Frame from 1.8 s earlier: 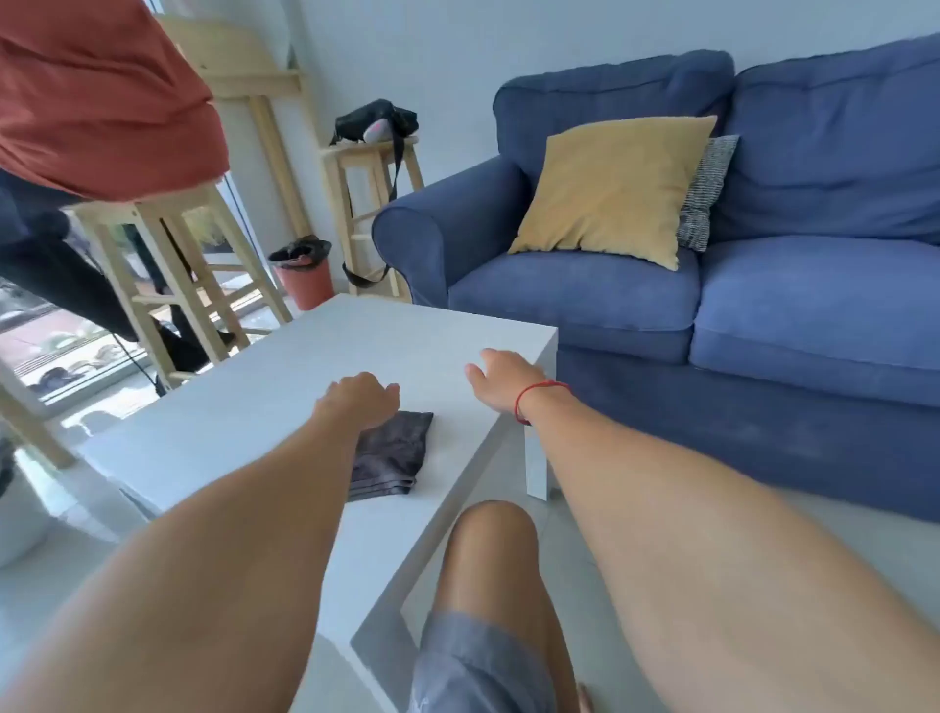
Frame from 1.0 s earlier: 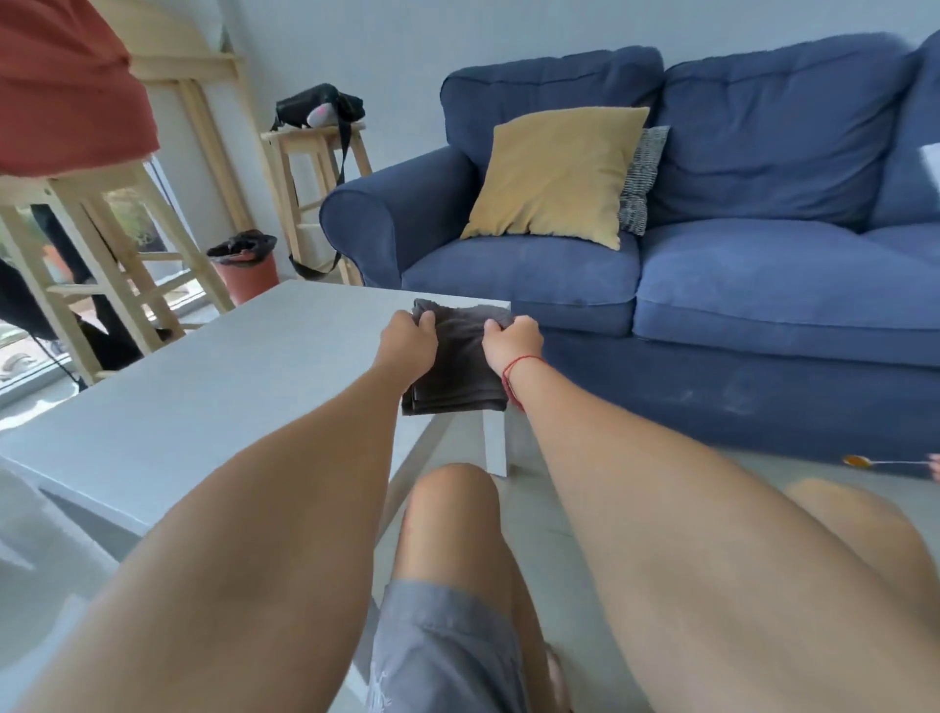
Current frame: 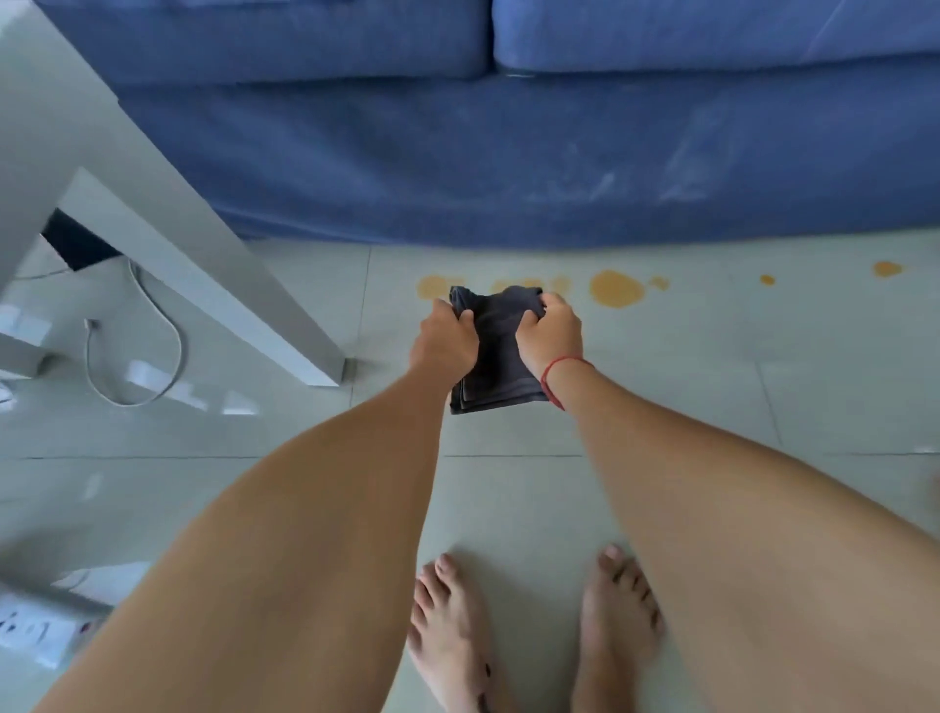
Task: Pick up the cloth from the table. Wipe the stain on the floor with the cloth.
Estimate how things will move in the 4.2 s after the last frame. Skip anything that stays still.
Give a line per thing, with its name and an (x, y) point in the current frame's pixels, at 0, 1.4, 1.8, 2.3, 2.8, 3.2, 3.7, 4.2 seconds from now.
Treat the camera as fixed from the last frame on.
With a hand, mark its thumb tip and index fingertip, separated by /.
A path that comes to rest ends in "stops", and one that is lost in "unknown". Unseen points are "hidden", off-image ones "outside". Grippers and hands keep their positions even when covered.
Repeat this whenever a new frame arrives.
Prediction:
dark gray folded cloth: (498, 350) (500, 359) (501, 325) (497, 355) (465, 307) (464, 343) (459, 321) (468, 330)
left hand: (464, 310)/(449, 321) (422, 328)/(394, 304) (423, 328)/(395, 303) (409, 326)/(392, 302) (399, 329)/(380, 303) stops
right hand: (537, 313)/(533, 305) (463, 366)/(481, 335) (469, 328)/(478, 297) (465, 365)/(471, 335) (435, 316)/(428, 285) (439, 359)/(430, 328) (431, 331)/(421, 302) (444, 343)/(434, 316)

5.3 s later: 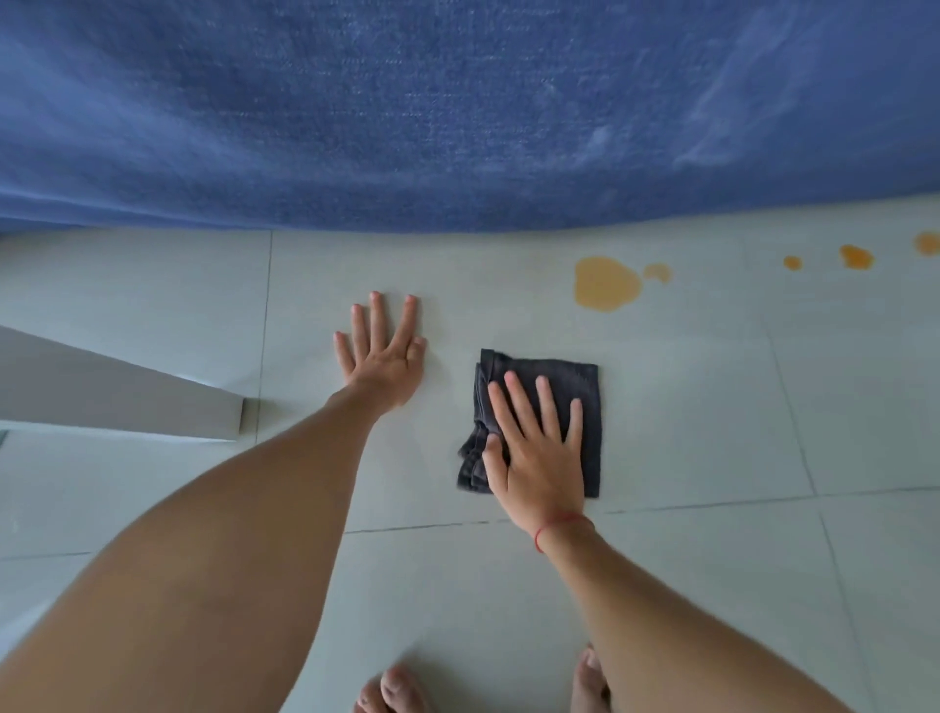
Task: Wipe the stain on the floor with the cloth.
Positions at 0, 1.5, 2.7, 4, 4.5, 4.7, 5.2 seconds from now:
dark gray folded cloth: (535, 425) (621, 301) (583, 285) (572, 352) (448, 318) (422, 337) (571, 334)
left hand: (416, 337)/(409, 295) (485, 318)/(476, 280) (484, 319)/(480, 280) (357, 332)/(338, 291) (341, 348)/(320, 311) (338, 351)/(319, 312) (336, 348)/(305, 312)
right hand: (495, 437)/(496, 388) (576, 291)/(603, 256) (540, 285)/(548, 249) (538, 359)/(538, 323) (400, 317)/(416, 281) (383, 358)/(382, 326) (526, 310)/(559, 287)

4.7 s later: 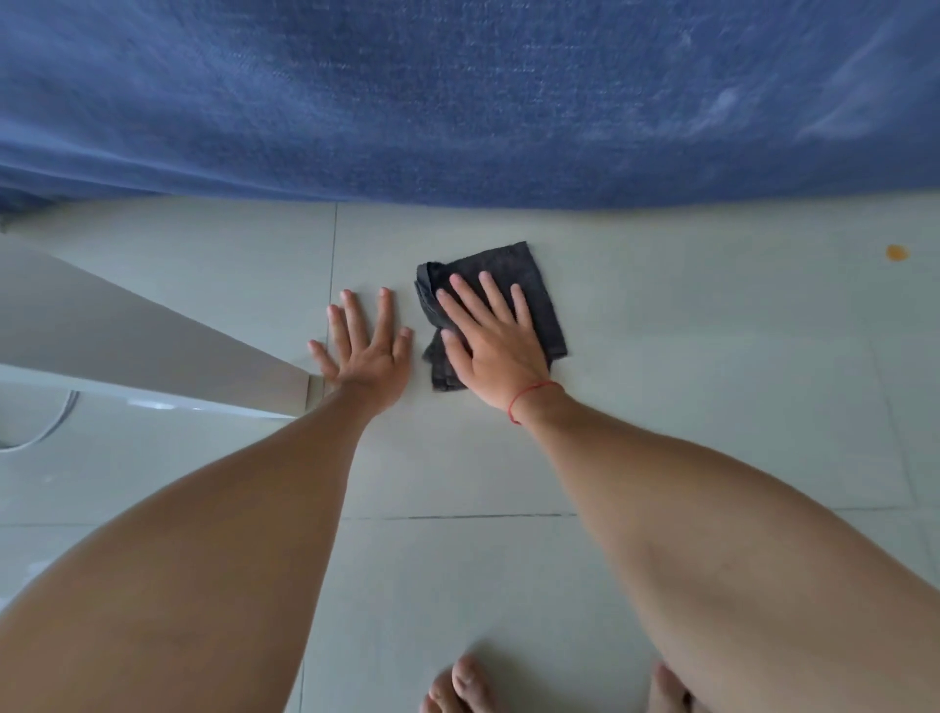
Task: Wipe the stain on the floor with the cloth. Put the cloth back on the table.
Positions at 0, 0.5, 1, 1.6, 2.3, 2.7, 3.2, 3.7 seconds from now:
dark gray folded cloth: (491, 316) (652, 319) (463, 281) (478, 277) (540, 303) (542, 302) (550, 411) (723, 232)
left hand: (405, 328)/(385, 287) (403, 325)/(371, 286) (399, 328)/(357, 292) (395, 328)/(359, 290) (395, 327)/(356, 291) (517, 282)/(470, 281) (517, 402)/(493, 393) unknown
right hand: (451, 336)/(448, 303) (605, 291)/(638, 268) (432, 297)/(415, 262) (446, 294)/(441, 258) (492, 303)/(512, 262) (572, 284)/(607, 290) (589, 400)/(600, 390) unknown

